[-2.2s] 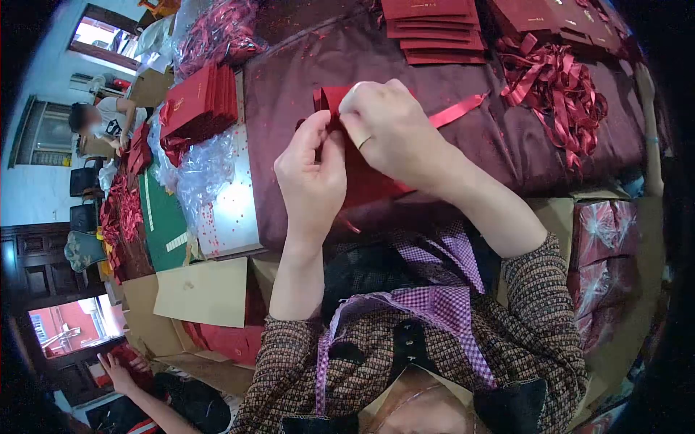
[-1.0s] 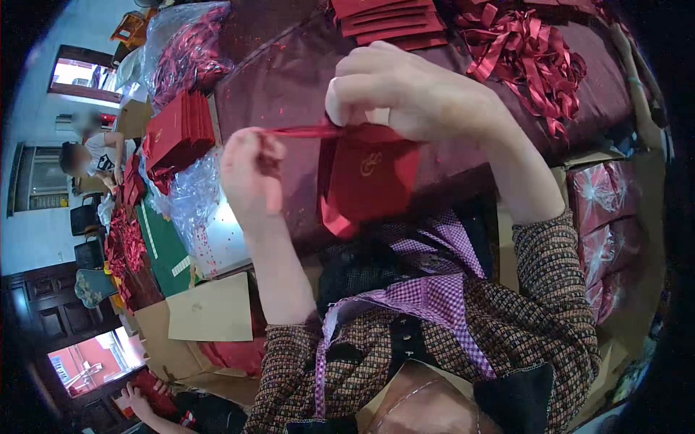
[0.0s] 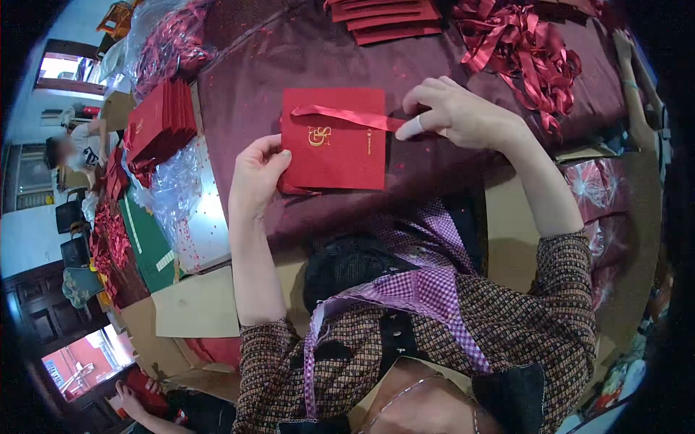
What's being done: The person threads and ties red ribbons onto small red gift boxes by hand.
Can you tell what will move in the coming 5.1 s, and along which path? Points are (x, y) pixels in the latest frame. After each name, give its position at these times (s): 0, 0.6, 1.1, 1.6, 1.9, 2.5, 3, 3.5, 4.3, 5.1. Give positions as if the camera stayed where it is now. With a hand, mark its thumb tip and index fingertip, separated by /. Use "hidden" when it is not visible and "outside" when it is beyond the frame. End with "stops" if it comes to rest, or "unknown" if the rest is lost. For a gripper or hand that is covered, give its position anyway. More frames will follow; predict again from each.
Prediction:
red paper gift bag with gold logo: (335, 139) (337, 130) (346, 120) (346, 120) (345, 119) (340, 115) (344, 119) (379, 199) (412, 248) (368, 264)
red satin ribbon: (358, 117) (348, 96) (328, 108) (327, 108) (324, 106) (318, 104) (320, 109) (362, 208) (404, 272) (374, 281)
left hand: (288, 149)/(290, 137) (288, 132)/(291, 133) (307, 155)/(305, 138) (309, 155)/(304, 145) (308, 152)/(305, 142) (305, 151)/(304, 140) (307, 159)/(312, 147) (312, 197)/(320, 192) (328, 261)/(341, 245) (332, 234)/(328, 234)
right hand: (430, 131)/(412, 136) (405, 89)/(384, 72) (339, 140)/(340, 132) (336, 142)/(339, 134) (330, 142)/(334, 137) (327, 147)/(331, 139) (335, 155)/(340, 150) (342, 208)/(336, 177) (353, 261)/(369, 239) (341, 267)/(353, 242)

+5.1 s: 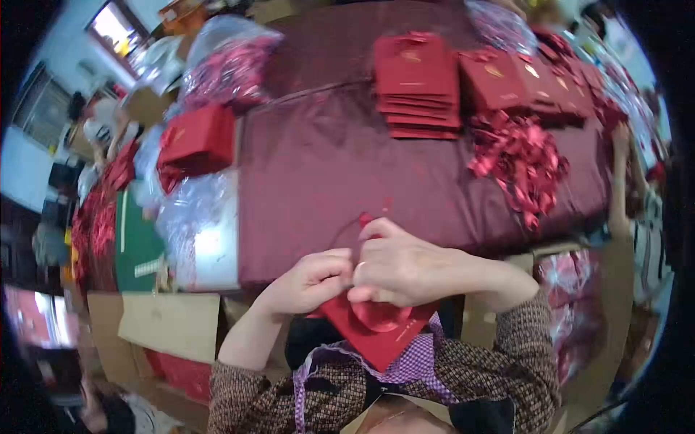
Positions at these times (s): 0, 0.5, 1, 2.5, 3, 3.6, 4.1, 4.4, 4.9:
red paper gift bag with gold logo: (378, 309) (400, 318) (422, 286) (424, 62) (418, 74) (410, 87) (339, 117) (340, 125) hidden
red satin ribbon: (380, 323) (387, 332) hidden (432, 34) (421, 52) (408, 61) (324, 89) (329, 99) hidden
stack of red gift bags with ribbon handles: (416, 85) (416, 85) (416, 85) (416, 85) (416, 85) (410, 99) (357, 117) (345, 112) (342, 81)
left hand: (352, 282)/(348, 283) (364, 290)/(357, 297) (296, 192)/(304, 191) (381, 66)/(385, 82) (405, 70)/(397, 81) (395, 85)/(395, 83) (316, 126)/(314, 111) (320, 130)/(310, 106) (320, 133)/(290, 96)
right hand: (361, 306)/(369, 291) (368, 320)/(384, 303) (401, 261)/(417, 249) (446, 70)/(433, 50) (431, 100)/(426, 80) (432, 97)/(448, 74) (414, 100)/(396, 101) (378, 114)/(367, 90) (368, 127)/(376, 64)

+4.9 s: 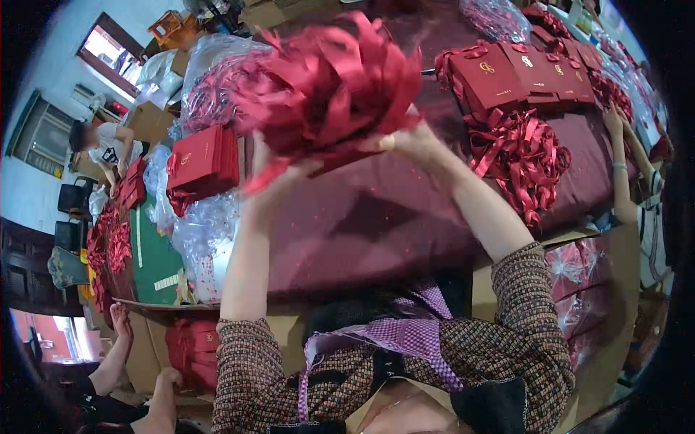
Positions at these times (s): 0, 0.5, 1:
stack of red gift bags with ribbon handles: (331, 103) (337, 137) (325, 127)
left hand: (316, 156)/(284, 121) (336, 179)/(316, 143) (299, 151)/(282, 121)
right hand: (359, 150)/(363, 83) (366, 158)/(371, 106) (363, 138)/(365, 84)

